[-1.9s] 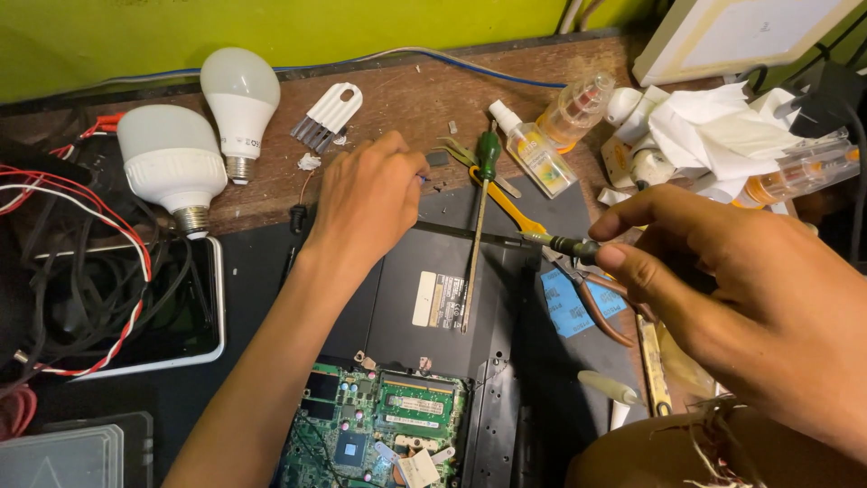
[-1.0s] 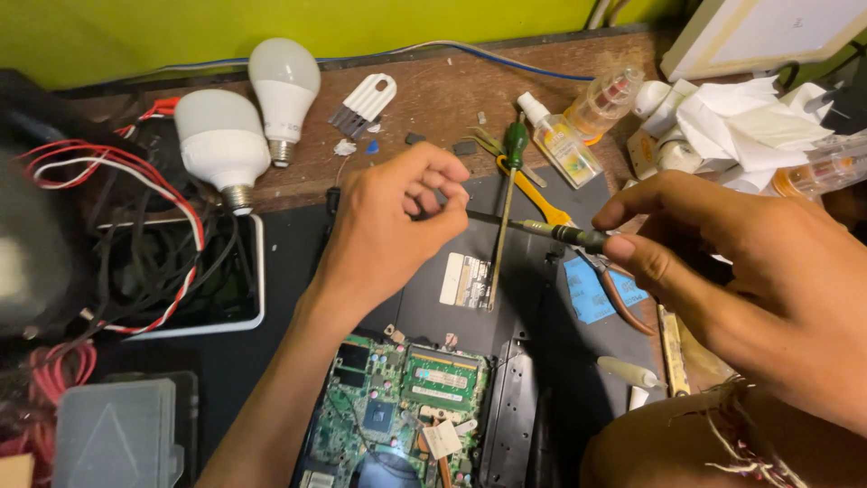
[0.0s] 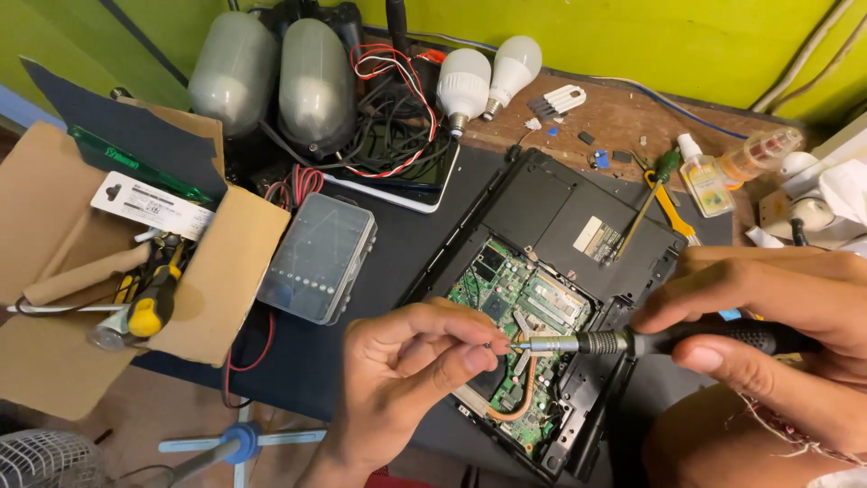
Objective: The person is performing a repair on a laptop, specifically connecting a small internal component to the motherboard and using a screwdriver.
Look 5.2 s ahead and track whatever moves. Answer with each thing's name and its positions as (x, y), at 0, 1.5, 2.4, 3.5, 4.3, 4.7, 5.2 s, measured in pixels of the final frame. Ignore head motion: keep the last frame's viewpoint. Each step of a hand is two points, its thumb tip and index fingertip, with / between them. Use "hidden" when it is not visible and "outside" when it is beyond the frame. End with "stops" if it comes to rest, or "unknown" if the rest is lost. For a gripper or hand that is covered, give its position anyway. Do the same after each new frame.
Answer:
black precision screwdriver: (653, 342) (646, 378) (646, 394) (628, 380) (626, 381) (622, 371) (602, 374)
tiny screw: (512, 344) (500, 381) (500, 383) (493, 395) (493, 377) (482, 374) (479, 381)
left hand: (482, 364)/(482, 344) (483, 402)/(488, 384) (483, 402)/(492, 383) (480, 413)/(483, 395) (481, 393)/(483, 382) (478, 410)/(467, 330) (468, 395)/(468, 379)
right hand: (687, 358)/(655, 338) (681, 385)/(642, 372) (661, 428)/(635, 413) (654, 395)/(630, 384) (643, 414)/(619, 391) (638, 405)/(614, 380) (617, 405)/(591, 383)

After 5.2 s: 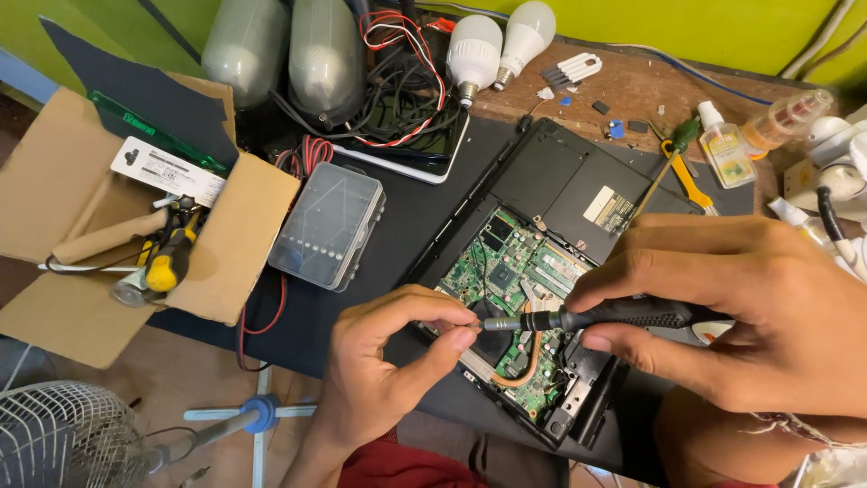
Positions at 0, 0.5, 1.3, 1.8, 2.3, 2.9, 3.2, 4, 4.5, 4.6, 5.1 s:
black precision screwdriver: (596, 316) (552, 277) (493, 286) (485, 288) (486, 291) (481, 297) (481, 297) (475, 297) (474, 296) (473, 296) (464, 305)
tiny screw: (475, 325) (479, 284) hidden hidden hidden hidden hidden hidden hidden hidden hidden
left hand: (465, 340)/(466, 325) (427, 324)/(418, 277) (445, 344)/(435, 298) stops
right hand: (610, 346)/(584, 324) (558, 306)/(549, 272) (506, 310)/(496, 282) (501, 309)/(485, 283) (500, 312)/(486, 285) (495, 314)/(483, 289) (498, 314)/(483, 288) (492, 313)/(487, 293) (486, 314)/(490, 296) (484, 311)/(489, 295) (482, 314)/(475, 303)

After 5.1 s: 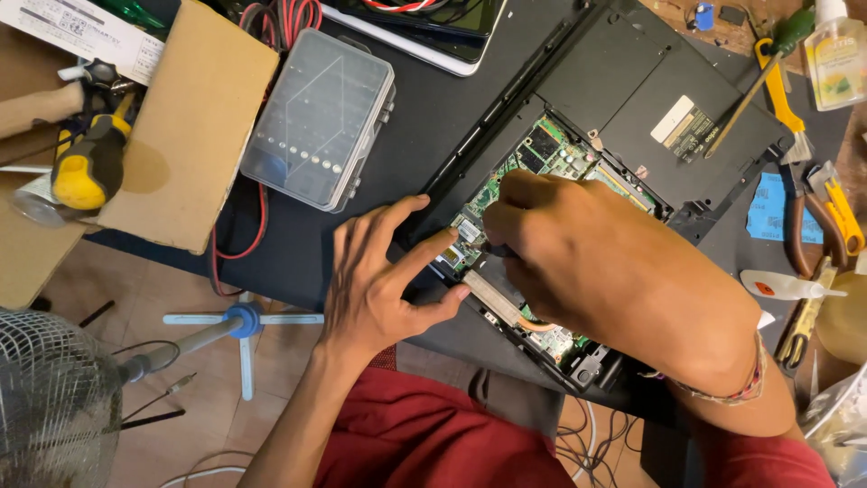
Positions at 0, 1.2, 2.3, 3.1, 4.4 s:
black precision screwdriver: (499, 249) hidden (496, 238) (489, 261) outside
left hand: (464, 284)/(457, 232) (460, 286)/(451, 232) (455, 281)/(442, 223) (458, 283)/(444, 226) (685, 120)/(732, 55)
right hand: (523, 263)/(515, 248) (501, 280)/(496, 254) (497, 247)/(544, 251) (497, 262)/(507, 264) outside

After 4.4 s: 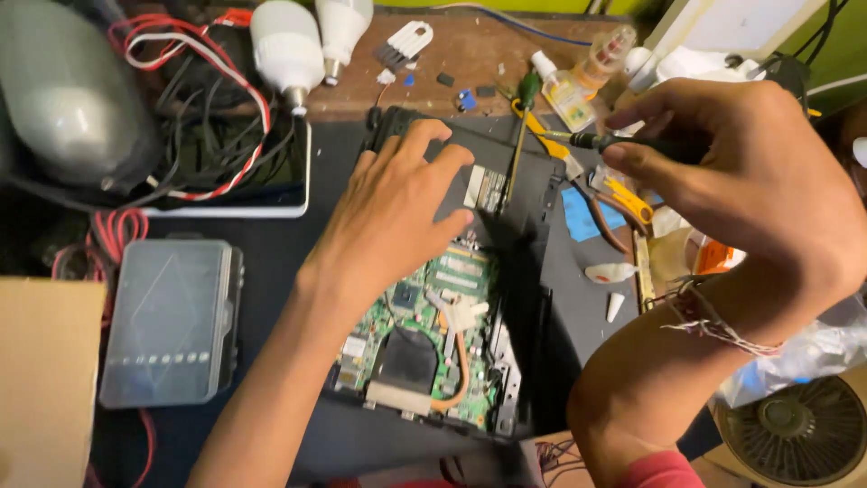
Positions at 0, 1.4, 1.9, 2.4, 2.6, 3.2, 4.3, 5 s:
black precision screwdriver: (620, 142) (522, 96) (520, 98) (523, 99) (523, 104) (525, 106) (530, 108) (526, 96)
left hand: (455, 215)/(457, 161) (466, 101)/(476, 95) (459, 104)/(477, 109) (459, 100)/(476, 106) (457, 100)/(478, 107) (445, 86)/(468, 64) (428, 99)/(446, 89) (452, 111)/(470, 93)
right hand: (620, 165)/(621, 142) (534, 103)/(531, 99) (533, 107)/(531, 102) (537, 102)/(539, 101) (537, 105)/(539, 110) (545, 108)/(541, 114) (546, 112)/(544, 111) (543, 105)/(538, 97)

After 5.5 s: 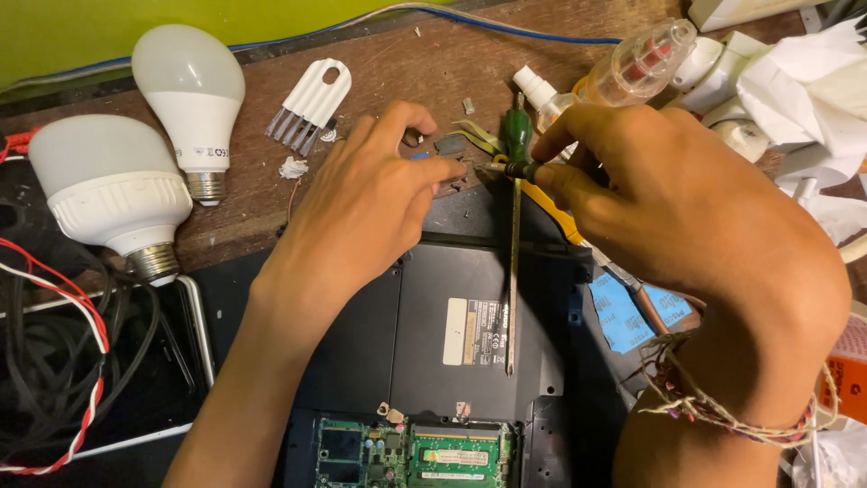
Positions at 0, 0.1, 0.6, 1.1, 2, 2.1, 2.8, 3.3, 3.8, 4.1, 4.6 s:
black precision screwdriver: (531, 171) (533, 169) (550, 157) (550, 144) (545, 145) (539, 145) (566, 172) (569, 182) (569, 185) stops
left hand: (423, 185)/(449, 180) (418, 185)/(454, 177) (413, 174)/(436, 141) (416, 180)/(443, 158) (427, 179)/(455, 152) (426, 179)/(452, 153) (472, 195)/(477, 135) (468, 177)/(477, 155) (471, 184)/(481, 158) (473, 187)/(484, 161) (472, 187)/(487, 169)
right hand: (561, 190)/(552, 169) (560, 187)/(551, 167) (585, 170)/(579, 157) (589, 148)/(574, 142) (578, 158)/(564, 146) (568, 154)/(560, 144) (605, 173)/(582, 186) (608, 181)/(586, 200) (609, 184)/(591, 217) (597, 200)/(579, 193) (597, 204)/(568, 192)

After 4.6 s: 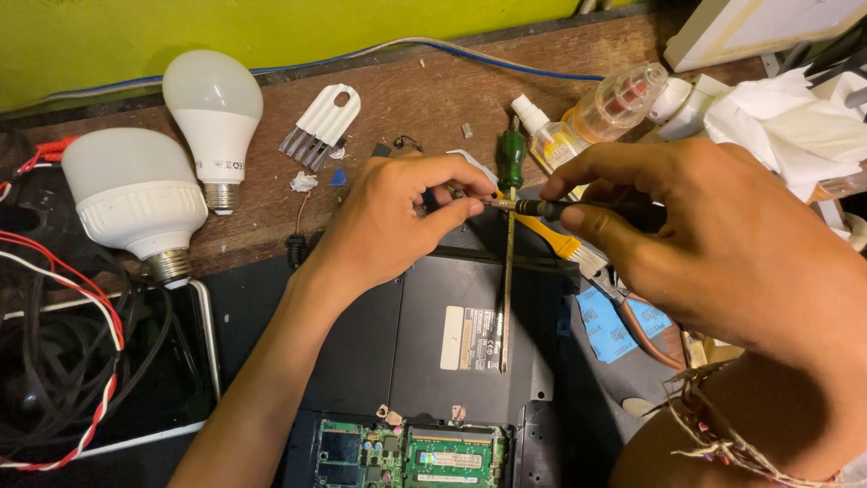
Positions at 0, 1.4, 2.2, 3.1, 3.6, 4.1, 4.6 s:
left hand: (473, 209)/(486, 192) (468, 206)/(487, 190) (466, 205)/(484, 190) (437, 187)/(454, 171) (435, 186)/(455, 164) (458, 175)/(461, 168) (458, 181)/(451, 175)
right hand: (588, 223)/(562, 213) (597, 213)/(569, 216) (591, 210)/(568, 216) (598, 204)/(578, 206) stops

